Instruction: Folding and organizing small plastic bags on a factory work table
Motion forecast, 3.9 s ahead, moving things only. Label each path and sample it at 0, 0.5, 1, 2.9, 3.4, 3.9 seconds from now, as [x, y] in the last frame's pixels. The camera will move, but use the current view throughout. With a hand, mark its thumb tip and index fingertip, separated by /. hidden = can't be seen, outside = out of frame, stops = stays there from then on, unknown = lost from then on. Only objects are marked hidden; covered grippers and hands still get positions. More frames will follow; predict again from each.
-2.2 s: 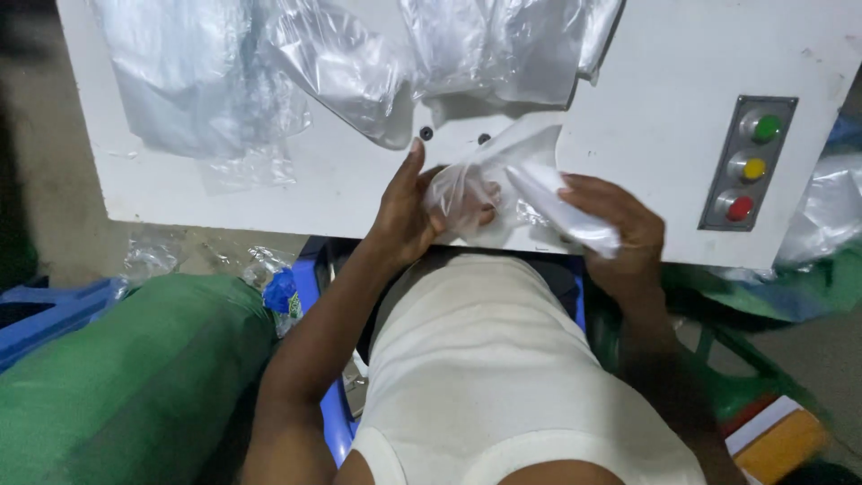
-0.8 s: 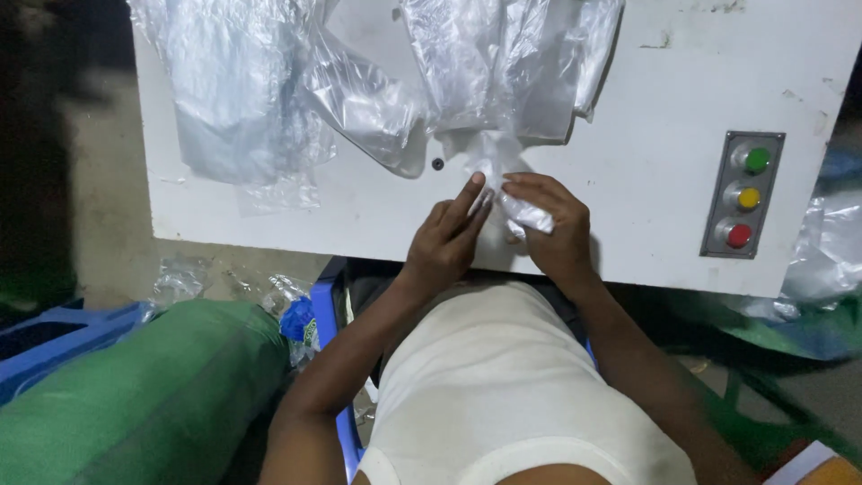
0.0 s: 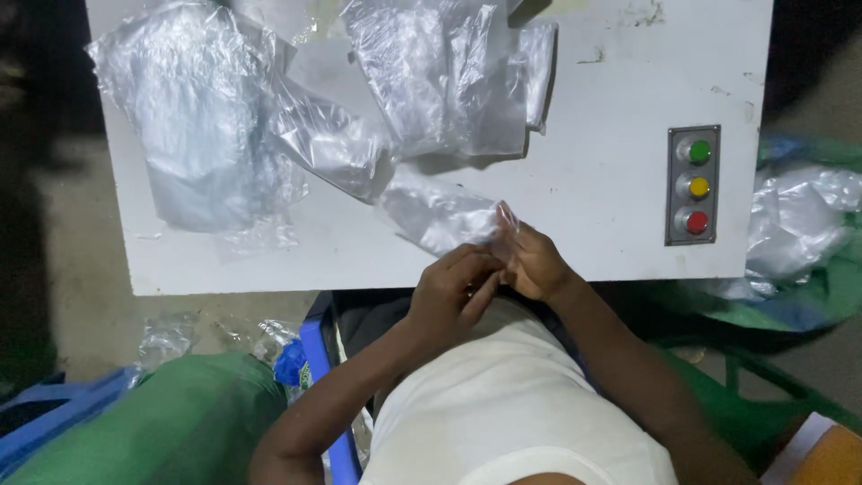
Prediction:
folded bundle of clear plastic bags: [447, 216] [482, 247] [447, 187] [438, 210] [414, 199] [452, 187]
left hand: [501, 275]/[500, 264] [454, 228]/[459, 225] [517, 252]/[493, 208] [423, 230]/[415, 236] [406, 219]/[400, 221] [453, 213]/[453, 213]
right hand: [501, 220]/[481, 234] [498, 265]/[499, 229] [444, 236]/[438, 211] [670, 82]/[683, 4] unknown

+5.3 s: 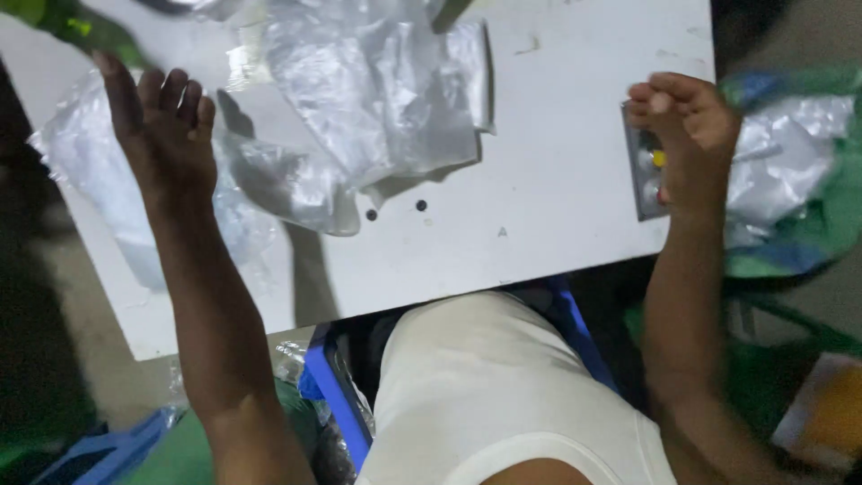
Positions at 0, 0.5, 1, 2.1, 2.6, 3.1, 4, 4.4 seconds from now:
folded bundle of clear plastic bags: hidden hidden hidden [445, 243] [449, 272] [423, 249] [453, 251] [464, 257]
folded bundle of translucent plastic bags: hidden hidden outside [564, 109] stops

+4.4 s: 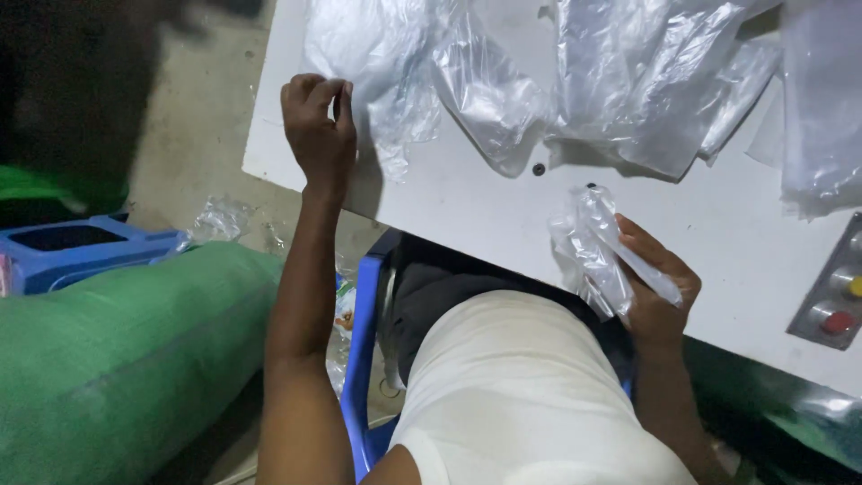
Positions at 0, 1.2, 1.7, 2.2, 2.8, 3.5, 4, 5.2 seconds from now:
folded bundle of clear plastic bags: [606, 253] [587, 257] [565, 243] [561, 280] [592, 245] [568, 213] [540, 215] [605, 226]
small clear plastic bag: hidden [516, 218] [483, 212] [518, 201] [591, 177] hidden hidden hidden
left hand: [349, 82]/[347, 91] [500, 262]/[485, 232] [442, 224]/[441, 227] [541, 231]/[522, 224] [566, 218]/[581, 207] [603, 275]/[607, 266] [611, 287]/[622, 275] [559, 243]/[565, 197]
right hand: [605, 259]/[623, 239] [586, 274]/[575, 244] [567, 257]/[551, 236] [585, 281]/[592, 255] [603, 243]/[582, 225] [595, 228]/[593, 231] [610, 235]/[592, 229] [512, 235]/[534, 171]

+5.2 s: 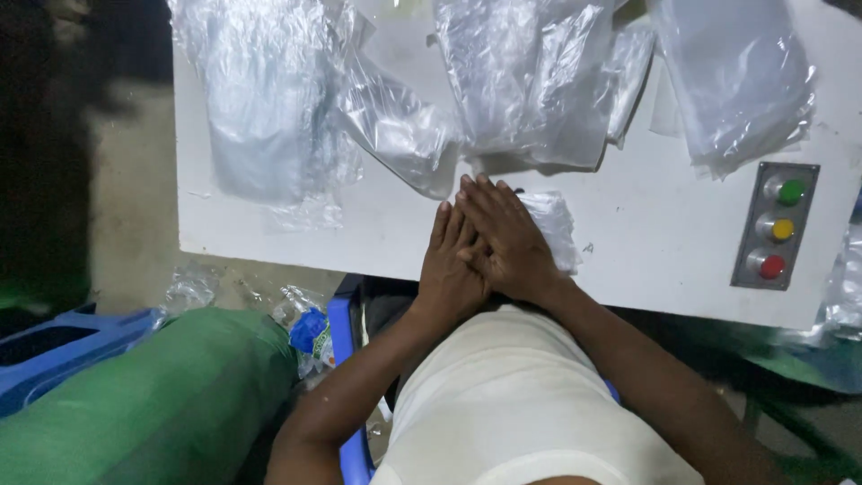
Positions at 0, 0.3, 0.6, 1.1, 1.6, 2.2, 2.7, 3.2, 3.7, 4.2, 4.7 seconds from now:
folded bundle of clear plastic bags: [541, 226] [526, 224] [550, 213] [514, 219] [500, 215] [489, 216] [487, 216] [475, 221] stops
folded bundle of translucent plastic bags: [734, 78] [734, 78] [734, 78] [734, 78] [734, 78] [734, 78] [717, 71] [636, 242] [605, 254] [601, 226] [611, 255]
left hand: [502, 254]/[496, 210] [484, 254]/[483, 220] [489, 246]/[489, 204] [487, 241]/[489, 203] [498, 262]/[498, 222] [471, 265]/[475, 242] [527, 266]/[531, 244] [619, 282]/[576, 207] [591, 271]/[597, 262] [586, 227]/[575, 190] [591, 257]/[576, 237]
right hand: [451, 261]/[457, 196] [439, 257]/[428, 195] [460, 252]/[469, 182] [534, 236]/[541, 200] [641, 103]/[648, 93] [698, 54]/[702, 38] [706, 55]/outside [635, 219]/[642, 207] [620, 288]/[619, 268] [576, 270]/[587, 228] [575, 276]/[617, 221]

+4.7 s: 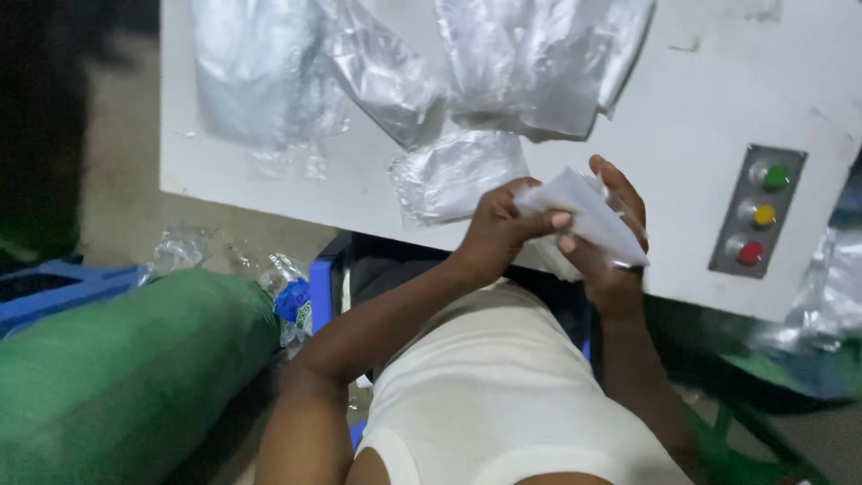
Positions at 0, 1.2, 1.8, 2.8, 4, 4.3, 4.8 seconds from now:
folded bundle of translucent plastic bags: [586, 218] [525, 244] [701, 215] [557, 206] [681, 193] [539, 221] [586, 201]
small clear plastic bag: hidden [253, 81] [519, 187] [474, 202] [504, 203] [488, 187] [521, 160]
left hand: [565, 218]/[554, 200] [238, 115]/[241, 119] [485, 170]/[487, 179] [432, 164]/[428, 177] [475, 187]/[466, 187] [497, 195]/[477, 195] [477, 183]/[475, 205]
right hand: [548, 236]/[594, 183] [565, 246]/[581, 217] [692, 223]/[725, 197] [562, 225]/[556, 201] [616, 222]/[630, 206] [520, 239]/[522, 219] [548, 221]/[564, 206]

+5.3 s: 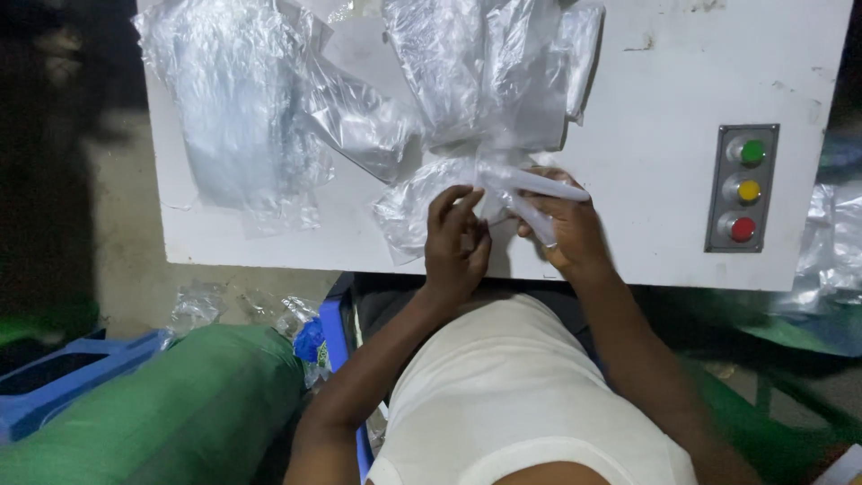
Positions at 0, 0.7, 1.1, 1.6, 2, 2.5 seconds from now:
folded bundle of translucent plastic bags: [528, 193] [499, 188] [526, 160] [527, 187] [510, 201] [502, 181]
left hand: [476, 216]/[482, 193] [519, 235]/[522, 232] [541, 220]/[527, 196] [545, 239]/[543, 240] [575, 261]/[579, 244] [561, 217]/[573, 176]
right hand: [525, 194]/[528, 175] [511, 218]/[519, 198] [537, 198]/[543, 184] [568, 201]/[549, 202] [567, 222]/[544, 224] [570, 220]/[568, 218]

